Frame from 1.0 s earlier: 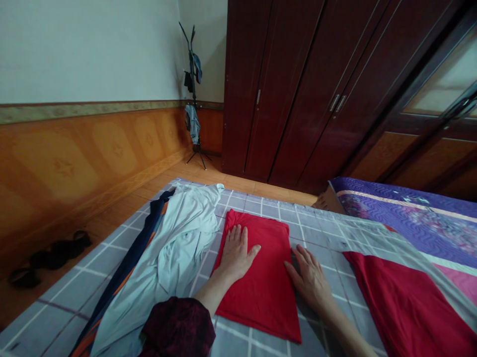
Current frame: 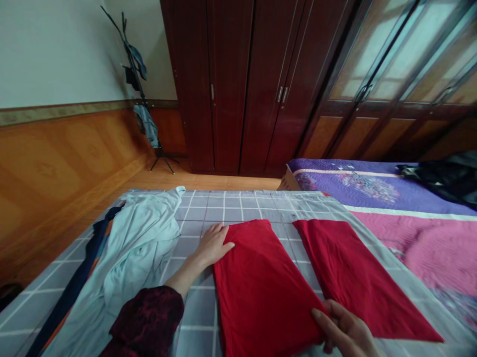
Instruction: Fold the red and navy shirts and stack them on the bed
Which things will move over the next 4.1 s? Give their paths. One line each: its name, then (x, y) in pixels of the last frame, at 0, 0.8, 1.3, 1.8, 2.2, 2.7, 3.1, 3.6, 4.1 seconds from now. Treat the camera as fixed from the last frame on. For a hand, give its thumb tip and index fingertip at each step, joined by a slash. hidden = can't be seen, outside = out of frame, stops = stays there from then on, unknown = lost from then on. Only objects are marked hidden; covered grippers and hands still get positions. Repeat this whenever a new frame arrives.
folded red shirt: (261, 288) (309, 304) (371, 283) (360, 277) (352, 273) stops
left hand: (231, 243)/(229, 227) (273, 248)/(270, 244) (321, 224)/(321, 218) (269, 233)/(269, 229) stops
right hand: (312, 308)/(315, 325) (388, 329)/(371, 328) (448, 319)/(440, 325) unknown

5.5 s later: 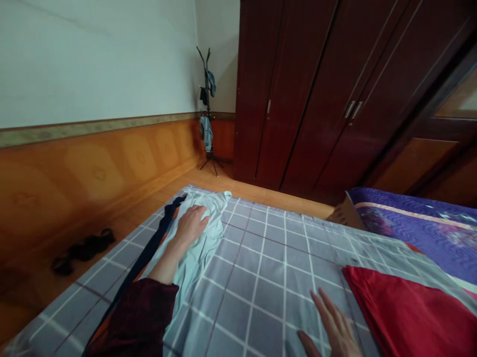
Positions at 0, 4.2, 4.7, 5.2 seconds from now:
navy shirt with blue and white trim: (149, 250) hidden hidden (283, 295)
pale mint garment: (192, 243) (226, 211) (235, 211) (235, 211)
orange and blue striped garment: (123, 297) (190, 251) (184, 254) (186, 247)
left hand: (209, 218)/(211, 211) (215, 255)/(229, 249) (212, 246)/(217, 239) (255, 246)/(259, 244)

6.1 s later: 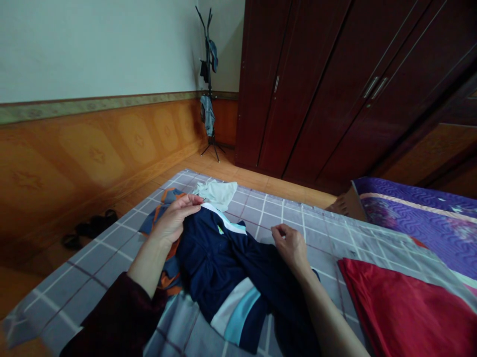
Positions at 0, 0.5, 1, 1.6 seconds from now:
navy shirt with blue and white trim: (238, 278) (245, 273) (246, 272) (256, 271)
left hand: (203, 207)/(203, 202) (203, 209)/(204, 202) (206, 220)/(215, 202) (207, 209)/(212, 200)
right hand: (272, 228)/(269, 235) (262, 231)/(259, 236) (262, 232)/(262, 228) (208, 297)/(215, 284)

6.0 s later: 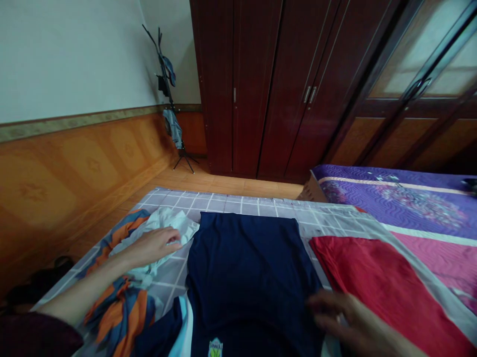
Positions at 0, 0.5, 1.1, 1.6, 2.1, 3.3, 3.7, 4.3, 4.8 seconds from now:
navy shirt with blue and white trim: (250, 288) (251, 282) (249, 272) (248, 257) (248, 256) (247, 295) (243, 295) (242, 298) (245, 300)
left hand: (180, 244)/(178, 245) (215, 217)/(212, 216) (217, 209)/(211, 205) (211, 198)/(210, 200) (208, 200)/(208, 197) (147, 327)/(152, 313) (141, 308)/(144, 303) unknown
right hand: (315, 304)/(306, 300) (289, 224)/(291, 222) (290, 213)/(293, 213) (292, 204)/(292, 206) (295, 205)/(295, 207) outside outside outside outside

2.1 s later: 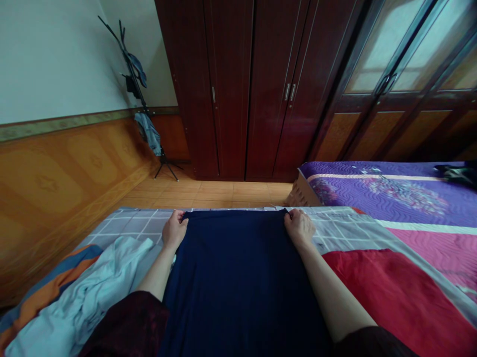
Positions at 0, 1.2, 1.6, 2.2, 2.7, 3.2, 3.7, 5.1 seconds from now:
navy shirt with blue and white trim: (240, 288) outside outside outside outside outside outside (222, 334)
left hand: (186, 218)/(185, 214) outside outside unknown
right hand: (289, 214)/(289, 215) outside outside outside outside outside outside (262, 246)/(271, 227)

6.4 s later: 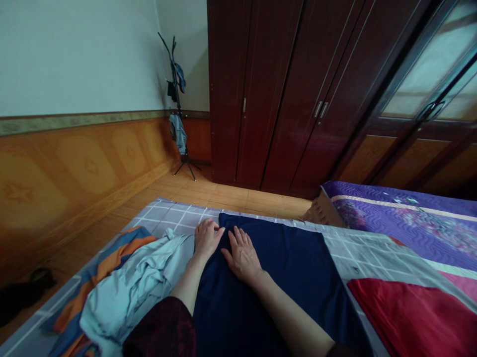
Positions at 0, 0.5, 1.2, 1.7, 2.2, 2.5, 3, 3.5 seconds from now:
navy shirt with blue and white trim: (272, 297) (283, 294) (289, 289) (283, 292) (278, 288) (277, 308) stops
left hand: (221, 228)/(219, 229) (215, 217)/(217, 225) (222, 208)/(221, 212) (222, 213)/(220, 210) (217, 212)/(220, 209) (240, 229)/(239, 217) (244, 233)/(234, 220) (246, 234)/(235, 220)
right hand: (224, 250)/(229, 232) (228, 246)/(235, 230) (227, 248)/(234, 232) (227, 248)/(233, 231) (244, 239)/(250, 224) (246, 239)/(250, 224) (293, 239)/(305, 229) (289, 273)/(298, 253)

